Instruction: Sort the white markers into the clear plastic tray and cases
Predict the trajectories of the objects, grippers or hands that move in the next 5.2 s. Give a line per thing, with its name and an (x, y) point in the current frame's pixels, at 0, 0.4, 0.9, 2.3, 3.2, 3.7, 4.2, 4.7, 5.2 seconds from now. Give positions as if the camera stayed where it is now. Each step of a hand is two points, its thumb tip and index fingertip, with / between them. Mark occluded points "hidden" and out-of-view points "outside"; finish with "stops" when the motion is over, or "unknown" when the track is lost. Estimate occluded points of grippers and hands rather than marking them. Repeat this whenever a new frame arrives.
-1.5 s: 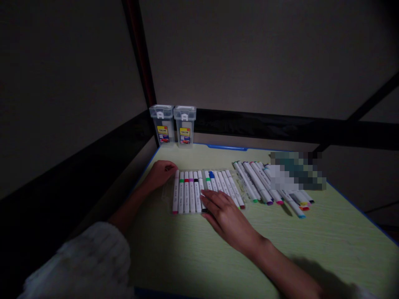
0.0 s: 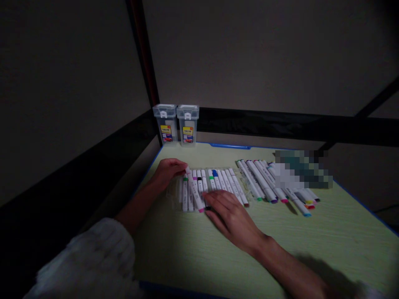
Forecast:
white marker with pink end: (195, 191) (199, 195) (201, 194) (223, 187) (226, 186) stops
left hand: (190, 166)/(186, 167) (195, 169)/(191, 171) (198, 172)/(198, 171) (197, 173)/(199, 167) (198, 174)/(199, 171) (192, 168)/(195, 167) (189, 172)/(196, 171) (192, 175)/(199, 171) (193, 174)/(199, 171)
right hand: (208, 212)/(200, 196) (204, 220)/(195, 204) (204, 220)/(195, 207) (228, 205)/(221, 199) (232, 205)/(226, 202) (228, 205)/(224, 202) (214, 222)/(202, 214) (211, 222)/(199, 213) (210, 222)/(198, 213)

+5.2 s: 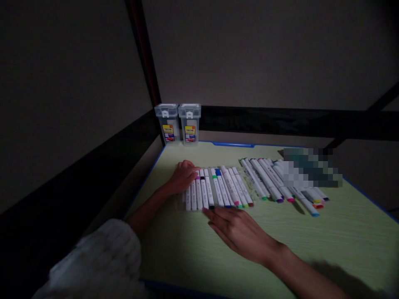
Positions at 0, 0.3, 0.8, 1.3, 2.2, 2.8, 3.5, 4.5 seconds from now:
white marker with black band: (204, 189) (204, 189) (204, 190) (203, 187) (195, 184) (184, 182) (182, 188) (183, 189)
left hand: (195, 173)/(202, 170) (195, 173)/(201, 170) (195, 172)/(200, 169) (195, 168)/(199, 168) (189, 158)/(187, 160) (184, 158)/(182, 160) (185, 164)/(183, 165) (184, 171)/(184, 168)

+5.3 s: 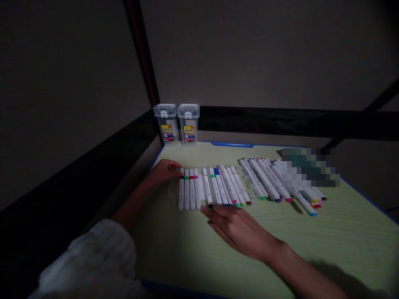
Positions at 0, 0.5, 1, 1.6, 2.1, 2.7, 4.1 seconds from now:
left hand: (182, 175)/(182, 170) (183, 180)/(182, 172) (183, 182)/(182, 172) (183, 183)/(182, 172) (184, 184)/(183, 172) (184, 184)/(183, 173) (185, 169)/(187, 166)

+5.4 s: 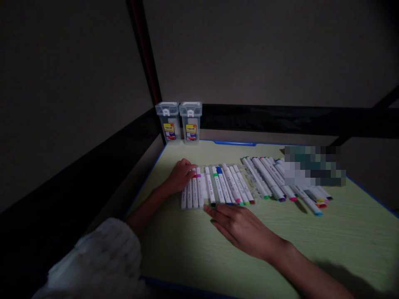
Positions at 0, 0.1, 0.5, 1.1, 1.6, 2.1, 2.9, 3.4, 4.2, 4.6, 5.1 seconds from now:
left hand: (194, 171)/(198, 171) (194, 171)/(198, 172) (194, 171)/(199, 170) (194, 174)/(200, 170) (194, 172)/(198, 169) (194, 172)/(198, 168) (199, 166)/(197, 162) (201, 167)/(197, 161) (201, 171)/(200, 164) (202, 173)/(202, 167) (201, 175)/(203, 168)

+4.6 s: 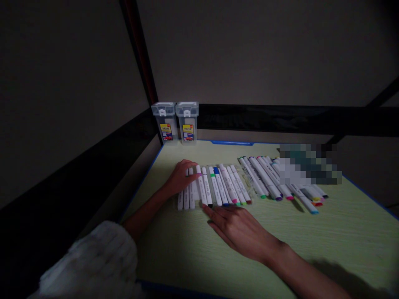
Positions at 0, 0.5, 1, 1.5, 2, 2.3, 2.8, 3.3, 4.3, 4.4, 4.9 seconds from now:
left hand: (199, 174)/(199, 167) (199, 175)/(200, 168) (191, 175)/(200, 168) stops

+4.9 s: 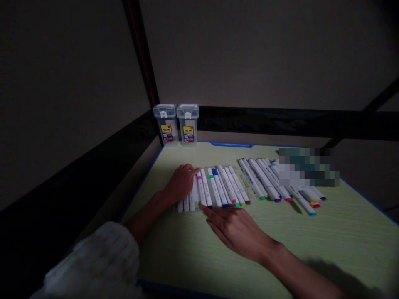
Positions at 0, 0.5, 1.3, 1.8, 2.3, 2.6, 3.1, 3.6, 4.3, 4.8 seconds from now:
left hand: (192, 176)/(201, 170) (192, 177)/(200, 172) (201, 179)/(207, 171) (201, 178)/(206, 170) (199, 176)/(205, 170) (199, 177)/(206, 170) (198, 177)/(205, 170) (198, 177)/(206, 170) (201, 173)/(206, 170) (200, 171)/(206, 169)

